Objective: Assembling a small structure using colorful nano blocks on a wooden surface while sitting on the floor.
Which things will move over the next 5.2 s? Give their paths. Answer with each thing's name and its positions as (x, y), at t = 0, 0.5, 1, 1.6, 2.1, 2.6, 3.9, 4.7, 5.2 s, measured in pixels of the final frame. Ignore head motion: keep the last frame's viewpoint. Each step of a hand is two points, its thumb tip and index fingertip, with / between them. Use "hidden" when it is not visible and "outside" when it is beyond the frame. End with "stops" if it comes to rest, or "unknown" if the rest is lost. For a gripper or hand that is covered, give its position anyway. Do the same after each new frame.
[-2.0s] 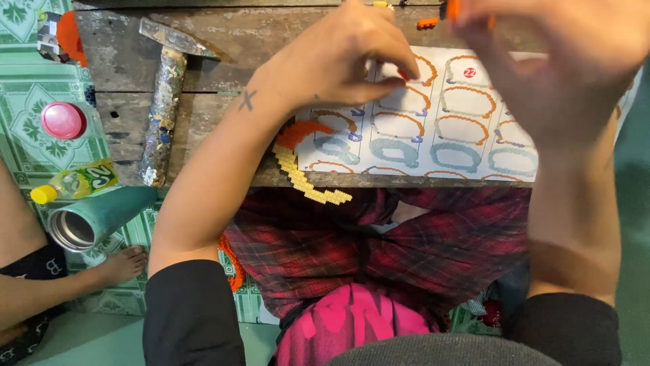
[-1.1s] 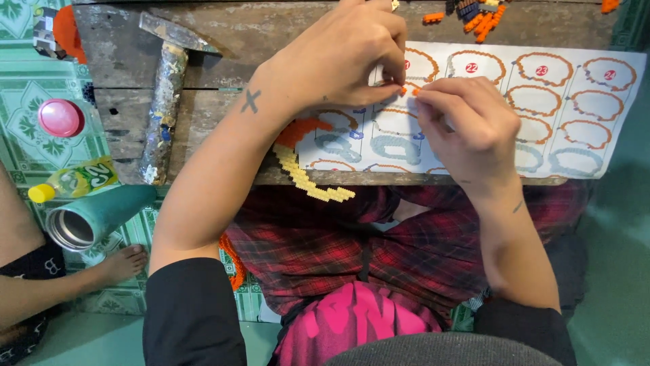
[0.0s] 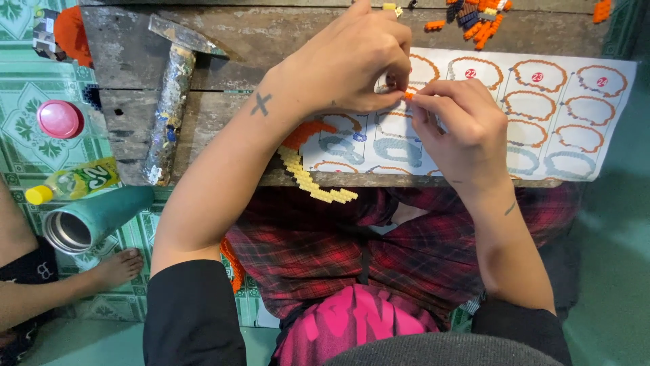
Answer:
orange block strip: (398, 93) (402, 92) (400, 102) (396, 97) (396, 98) (396, 98) (397, 97) (397, 87) (397, 75)
small orange block: hidden hidden (446, 67) (413, 99) (414, 100) (414, 101) (414, 100) hidden hidden
left hand: (394, 91)/(389, 87) (393, 95)/(384, 93) (400, 103)/(400, 79) (398, 94)/(390, 93) (396, 94)/(387, 95) (397, 94)/(388, 94) (398, 93)/(387, 93) (381, 80)/(377, 79) (382, 68)/(378, 70)
right hand: (421, 106)/(419, 102) (428, 82)/(431, 85) (445, 73)/(447, 50) (425, 106)/(424, 99) (422, 106)/(425, 103) (423, 107)/(423, 104) (423, 106)/(425, 105) (485, 8)/outside unknown

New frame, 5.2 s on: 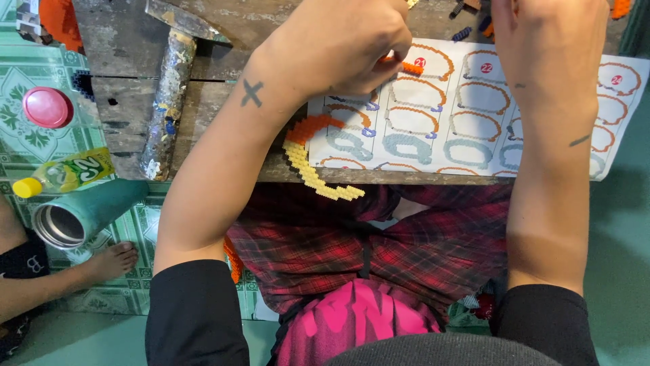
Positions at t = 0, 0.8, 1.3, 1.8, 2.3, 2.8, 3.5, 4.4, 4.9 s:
curved yellow and orange block assembly: (299, 160) (299, 160) (299, 160) (299, 160) (299, 160) (299, 160) (305, 167) (327, 165) (330, 160)
orange block strip: (403, 66) (404, 83) (403, 89) (403, 88) (400, 88) (400, 90) (395, 104) (396, 113) (387, 108)
left hand: (387, 58)/(384, 61) (388, 81)/(382, 79) (388, 85)/(380, 81) (387, 84)/(379, 80) (386, 82)/(381, 80) (343, 78)/(345, 60) (337, 143)/(337, 131) (346, 144)/(349, 128) (352, 141)/(352, 125)

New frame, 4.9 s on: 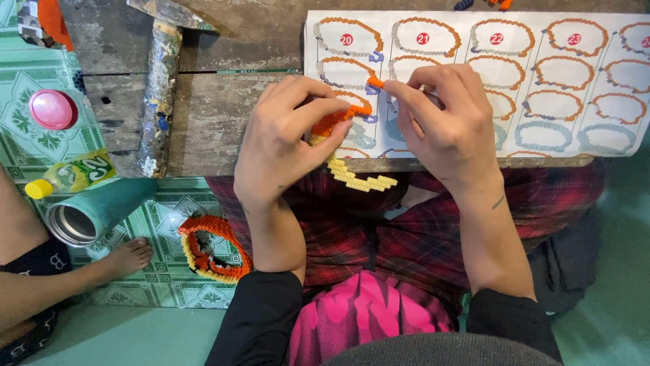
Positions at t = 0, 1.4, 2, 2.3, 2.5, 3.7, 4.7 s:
orange block strip: (384, 86) (382, 90) (379, 97) (366, 113) (366, 113) (363, 114) (383, 119)
left hand: (347, 124)/(344, 107) (340, 124)/(337, 113) (340, 125)/(337, 116) (341, 127)/(338, 116) (340, 125)/(338, 116) (341, 124)/(337, 117) (342, 122)/(347, 107)
right hand: (405, 95)/(390, 84) (400, 95)/(393, 91) (397, 103)/(389, 101) (382, 117)/(376, 113) (384, 122)/(374, 112) (381, 124)/(370, 114) (383, 121)/(383, 116)

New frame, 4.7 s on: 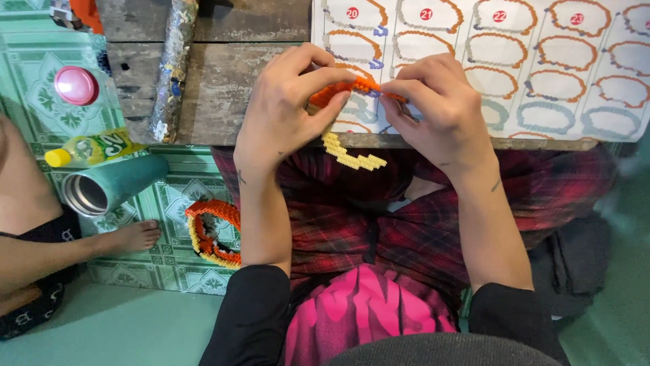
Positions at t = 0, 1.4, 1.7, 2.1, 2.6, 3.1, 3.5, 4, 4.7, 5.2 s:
curved yellow and orange block assembly: (321, 120) (329, 127) (331, 131) (330, 126) (323, 124) (320, 116) stops
orange block strip: (387, 93) (371, 84) (376, 87) (365, 88) (377, 76) (366, 78) stops
left hand: (346, 94)/(352, 77) (350, 91)/(349, 80) (356, 99)/(356, 84) (351, 95)/(353, 87) (345, 100)/(347, 74) (346, 91)/(344, 72) (348, 88)/(344, 71) (349, 91)/(336, 52) (348, 89)/(346, 78) (349, 91)/(346, 78)
right hand: (387, 97)/(387, 88) (372, 91)/(370, 81) (374, 89)/(375, 81) (379, 88)/(374, 84) (383, 79)/(378, 69) (378, 83)/(376, 72) (382, 87)/(373, 75) (383, 88)/(374, 79) stops

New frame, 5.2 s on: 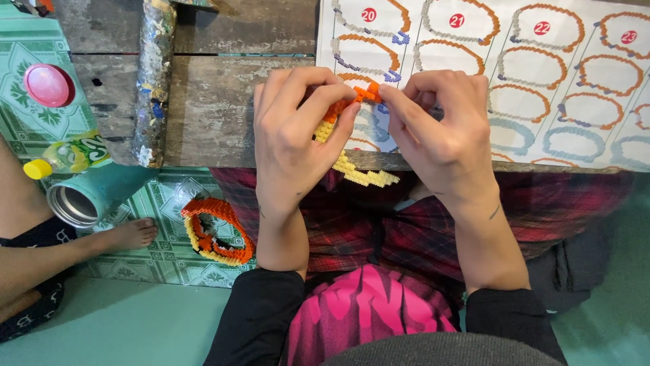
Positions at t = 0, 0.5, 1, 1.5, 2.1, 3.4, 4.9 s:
curved yellow and orange block assembly: (326, 133) (326, 133) (325, 133) (323, 137) (322, 137) (324, 137) (325, 147)
orange block strip: (376, 94) (375, 95) (372, 96) (370, 101) (370, 101) (374, 104) (394, 120)
right hand: (396, 102)/(385, 90) (394, 105)/(384, 92) (394, 108)/(378, 91) (386, 111)/(379, 99) (387, 112)/(374, 106) (393, 113)/(384, 109) (466, 95)/(444, 79)

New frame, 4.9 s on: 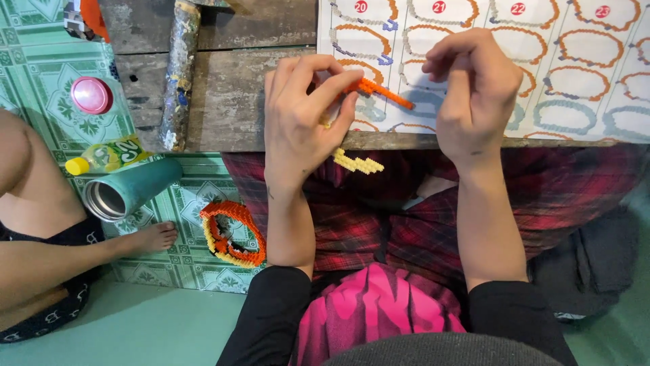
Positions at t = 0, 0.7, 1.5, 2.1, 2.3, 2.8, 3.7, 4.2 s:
curved yellow and orange block assembly: (327, 124) (321, 131) (305, 106) (310, 99) (310, 100) (307, 96) (313, 98) (318, 96)
orange block strip: (389, 96) (382, 95) (359, 57) (364, 49) (362, 46) (358, 39) (363, 44) (372, 43)
left hand: (354, 95)/(360, 74) (356, 98)/(348, 81) (325, 63)/(320, 47) (342, 46)/(341, 43) (339, 49)/(339, 42) (333, 48)/(332, 31) (337, 53)/(340, 33) (348, 52)/(351, 30)
right hand: (455, 69)/(432, 55) (453, 72)/(427, 65) (467, 65)/(439, 63) (429, 68)/(408, 76) (423, 72)/(407, 73) outside (530, 2)/outside (494, 23)/(502, 11)

